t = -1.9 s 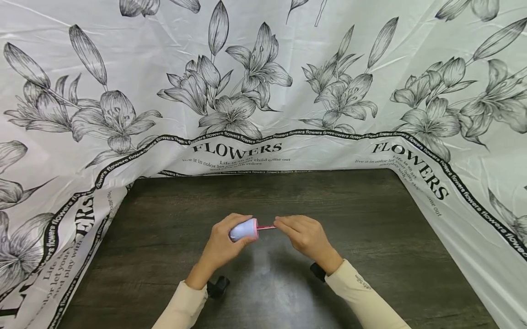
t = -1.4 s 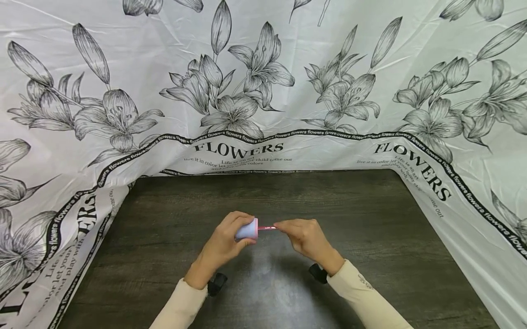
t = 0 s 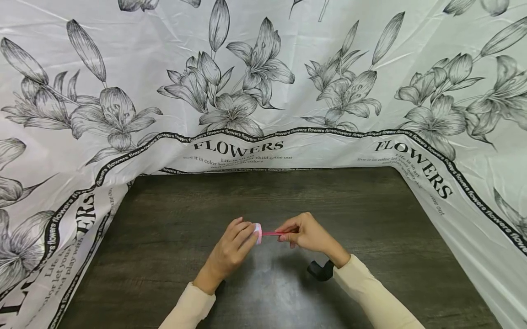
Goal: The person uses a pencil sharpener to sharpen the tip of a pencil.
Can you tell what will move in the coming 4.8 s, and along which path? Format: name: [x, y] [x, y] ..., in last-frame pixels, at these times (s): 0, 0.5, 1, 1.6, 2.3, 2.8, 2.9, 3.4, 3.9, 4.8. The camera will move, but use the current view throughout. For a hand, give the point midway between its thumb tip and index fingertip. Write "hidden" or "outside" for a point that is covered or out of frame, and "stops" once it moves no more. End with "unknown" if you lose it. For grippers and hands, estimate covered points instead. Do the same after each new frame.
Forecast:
right hand: [271, 237] [271, 231] [270, 240] [271, 230] [270, 237] [270, 228] [270, 229] [266, 239] [270, 223] [266, 224]

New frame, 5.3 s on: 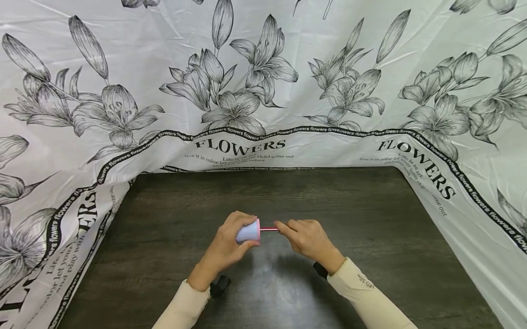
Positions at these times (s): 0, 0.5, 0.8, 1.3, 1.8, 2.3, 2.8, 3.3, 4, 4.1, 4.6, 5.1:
right hand: [271, 228] [269, 226] [271, 228] [271, 234] [271, 232] [273, 228] [272, 240] [270, 226] [267, 228] [269, 232] [273, 222] [274, 222]

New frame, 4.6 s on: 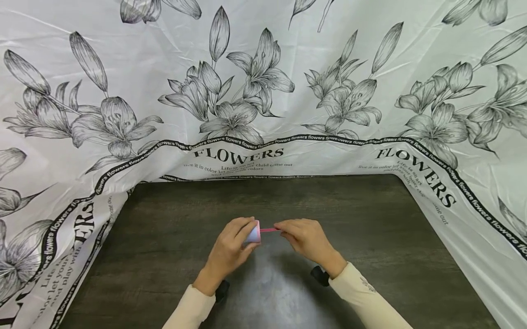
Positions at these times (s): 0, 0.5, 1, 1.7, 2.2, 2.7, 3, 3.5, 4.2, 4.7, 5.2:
red pencil: [276, 230] [276, 231] [277, 236] [271, 238] [279, 241] [272, 233] stops
right hand: [271, 231] [272, 231] [268, 242] [268, 237] [271, 246] [268, 233] [270, 234] [268, 241] stops

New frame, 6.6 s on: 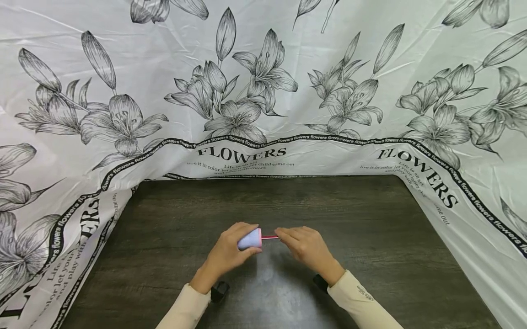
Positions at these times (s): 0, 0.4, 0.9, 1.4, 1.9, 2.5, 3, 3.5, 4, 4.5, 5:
right hand: [272, 236] [273, 238] [272, 247] [273, 237] [270, 253] [271, 237] [270, 249] [268, 235] [267, 244] stops

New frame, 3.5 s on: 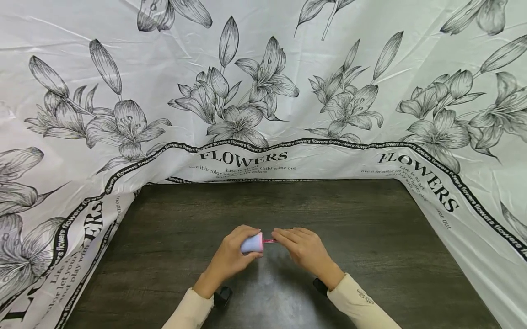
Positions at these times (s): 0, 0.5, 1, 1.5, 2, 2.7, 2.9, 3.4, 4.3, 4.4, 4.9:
right hand: [270, 238] [269, 247] [270, 240] [270, 243] [271, 248] [270, 246] [272, 256] [272, 235] [266, 254] [268, 249] [266, 247]

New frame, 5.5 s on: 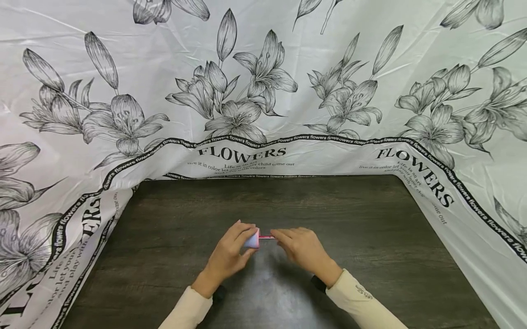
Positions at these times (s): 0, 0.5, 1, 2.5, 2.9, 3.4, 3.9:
lavender and pink pencil sharpener: [251, 239] [253, 235] [256, 237] [241, 225] [246, 230] [247, 235] [247, 237]
red pencil: [274, 238] [278, 242] [280, 247] [305, 225] [307, 229] [306, 235] [306, 239]
left hand: [253, 240] [255, 240] [257, 246] [237, 224] [242, 230] [242, 233] [242, 235]
right hand: [266, 239] [266, 250] [272, 257] [303, 233] [305, 241] [303, 246] [303, 250]

